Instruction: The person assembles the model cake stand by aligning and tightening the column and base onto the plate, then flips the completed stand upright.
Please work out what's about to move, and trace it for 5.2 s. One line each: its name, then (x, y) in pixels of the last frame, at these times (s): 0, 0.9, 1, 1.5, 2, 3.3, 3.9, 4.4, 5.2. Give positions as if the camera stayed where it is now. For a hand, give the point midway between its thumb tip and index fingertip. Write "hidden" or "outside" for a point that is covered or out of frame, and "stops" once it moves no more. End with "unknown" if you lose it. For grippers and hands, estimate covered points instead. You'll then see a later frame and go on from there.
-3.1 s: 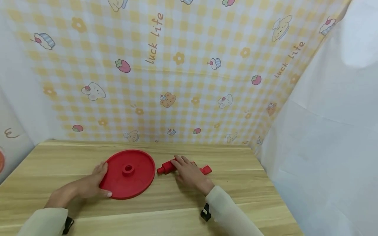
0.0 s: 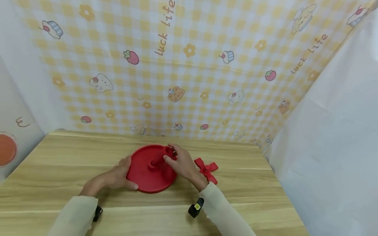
short red column: (163, 157) (155, 156) stops
right hand: (162, 151) (150, 157) (150, 158) (148, 155) (149, 156) (148, 153) (150, 154) stops

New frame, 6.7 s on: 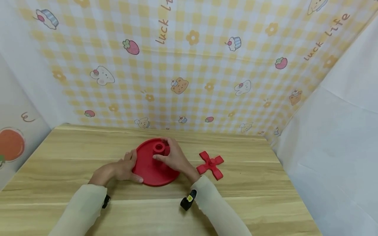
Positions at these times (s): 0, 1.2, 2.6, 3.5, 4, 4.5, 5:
right hand: (154, 148) (154, 151) (147, 151) (151, 148) stops

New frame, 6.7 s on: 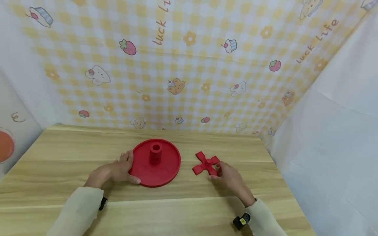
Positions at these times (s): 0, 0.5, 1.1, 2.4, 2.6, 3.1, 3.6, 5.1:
red cross-shaped base: (207, 164) (206, 163) (193, 146) (166, 145) (163, 144) (152, 138) (148, 142) (156, 144)
right hand: (211, 174) (213, 172) (201, 152) (164, 136) (159, 135) (145, 142) (140, 147) (159, 153)

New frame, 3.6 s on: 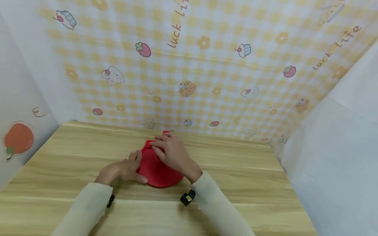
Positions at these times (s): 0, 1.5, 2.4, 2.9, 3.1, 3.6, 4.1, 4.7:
red cross-shaped base: (157, 142) (165, 145) stops
right hand: (149, 147) (168, 154) (175, 146) (174, 150) (174, 150) (173, 151) stops

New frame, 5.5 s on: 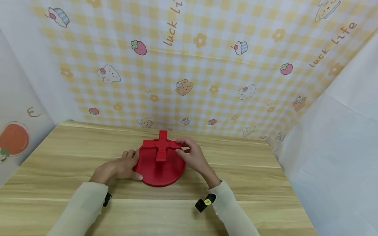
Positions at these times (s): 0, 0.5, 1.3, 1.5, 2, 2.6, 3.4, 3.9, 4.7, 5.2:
right hand: (173, 146) (172, 155) (165, 163) (164, 163) (173, 150) (171, 158) (165, 162) (156, 165) (173, 152) (169, 158)

